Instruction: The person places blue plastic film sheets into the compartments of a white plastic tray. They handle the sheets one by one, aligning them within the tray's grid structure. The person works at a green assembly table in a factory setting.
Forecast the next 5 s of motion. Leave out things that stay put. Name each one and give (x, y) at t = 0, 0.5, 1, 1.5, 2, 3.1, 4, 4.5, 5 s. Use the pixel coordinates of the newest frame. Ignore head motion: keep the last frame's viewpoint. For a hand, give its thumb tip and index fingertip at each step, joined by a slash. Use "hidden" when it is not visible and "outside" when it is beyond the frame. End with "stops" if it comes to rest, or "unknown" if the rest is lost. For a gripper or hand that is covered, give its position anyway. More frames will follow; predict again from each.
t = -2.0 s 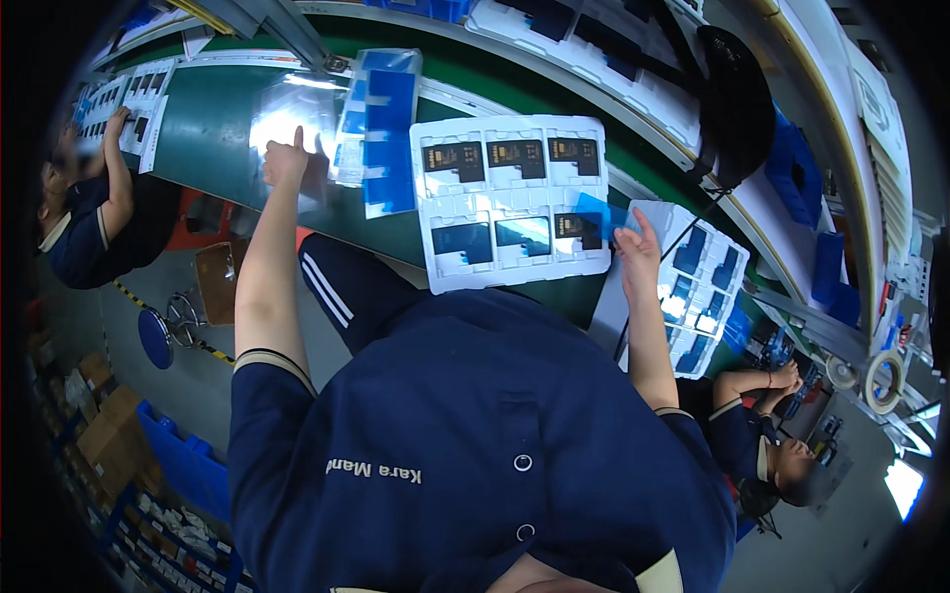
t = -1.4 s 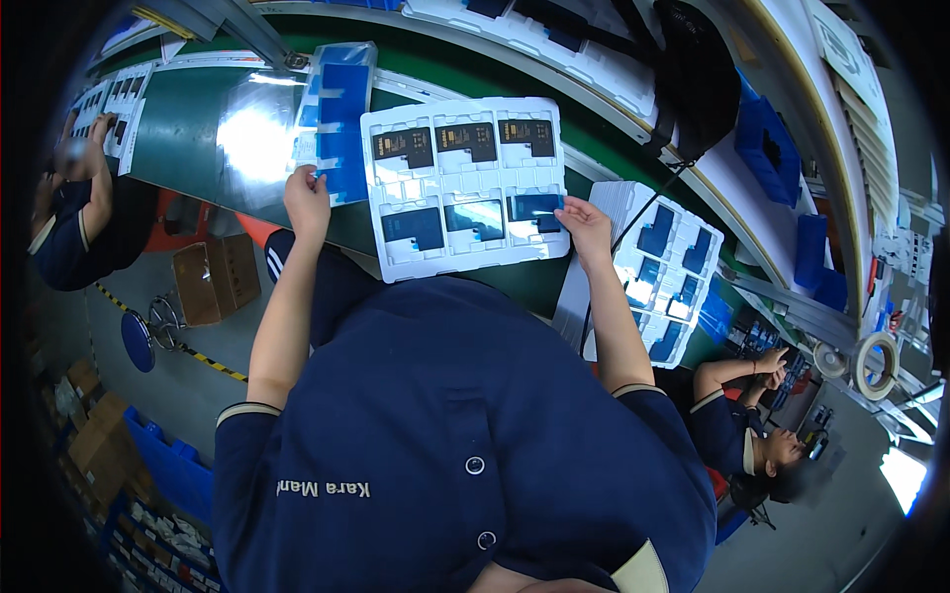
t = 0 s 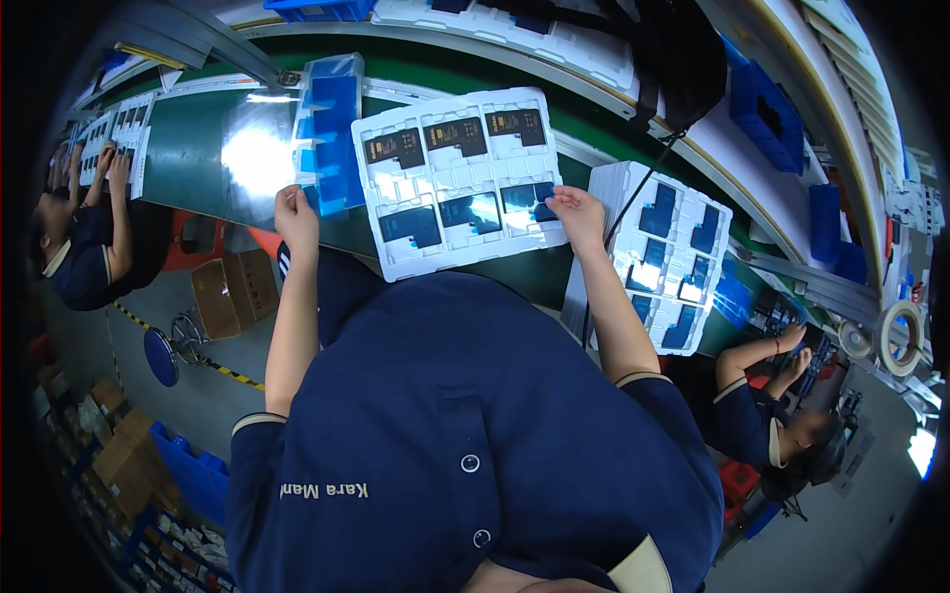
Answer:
blue plastic film piece: hidden (402, 185) (405, 213) (406, 227) (397, 236) (381, 165) (412, 145) stops
clear backing strip with blue films: (316, 153) (380, 175) (386, 202) (392, 227) (354, 213) (315, 151) (303, 139) stops
left hand: (300, 193)/(298, 187) (365, 206)/(362, 185) (380, 238)/(376, 205) (376, 226)/(379, 213) (363, 238)/(364, 241) (342, 191)/(337, 190) (372, 145)/(326, 121) stops
right hand: (547, 202)/(553, 191) (469, 205)/(474, 169) (423, 223)/(420, 178) (419, 220)/(416, 184) (412, 230)/(415, 223) (413, 164)/(411, 153) (431, 139)/(438, 124) stops

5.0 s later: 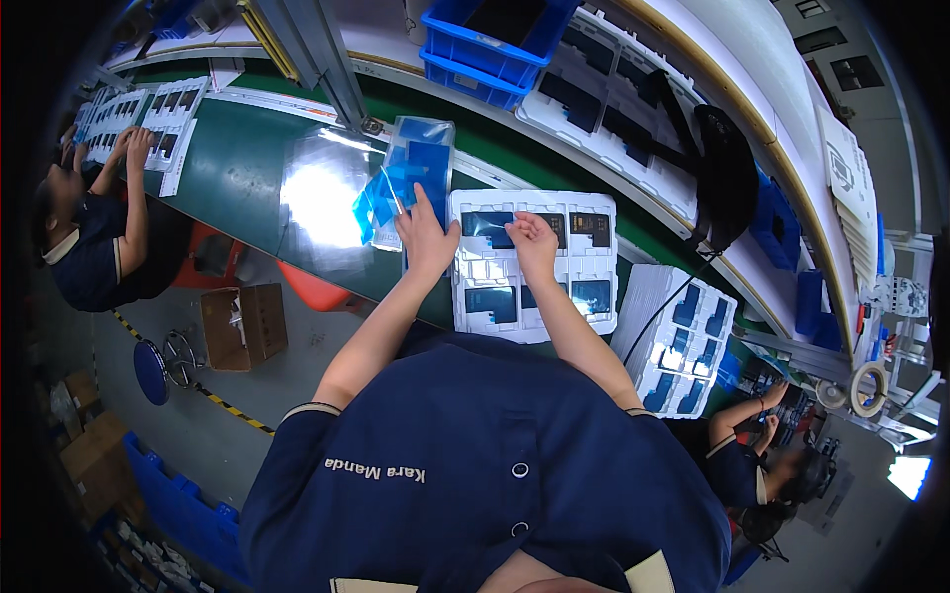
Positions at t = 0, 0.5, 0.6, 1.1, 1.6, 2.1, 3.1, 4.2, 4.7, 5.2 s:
blue plastic film piece: hidden hidden hidden (472, 251) (480, 257) (541, 223) stops
blue plastic film piece: hidden hidden hidden hidden (443, 227) (402, 214) (424, 233) (482, 259) (504, 269) (588, 226)
clear backing strip with blue films: (386, 199) (396, 192) (398, 189) (452, 250) (450, 239) (411, 241) (427, 244) (468, 268) (481, 272) (440, 253)
left hand: (457, 224)/(414, 186) (463, 222)/(429, 183) (446, 224)/(425, 196) (450, 259)/(452, 240) (448, 246)/(445, 261) (406, 230)/(410, 242) (418, 232)/(419, 245) (469, 264)/(468, 241) (472, 260)/(464, 278) (411, 222)/(427, 240)
right hand: (508, 227)/(514, 216) (505, 230)/(518, 208) (504, 233)/(521, 206) (492, 258)/(492, 232) (509, 252)/(507, 247) (561, 225)/(566, 212) (557, 227)/(562, 216) (499, 263)/(498, 252) (532, 261)/(531, 252) (606, 225)/(614, 212)

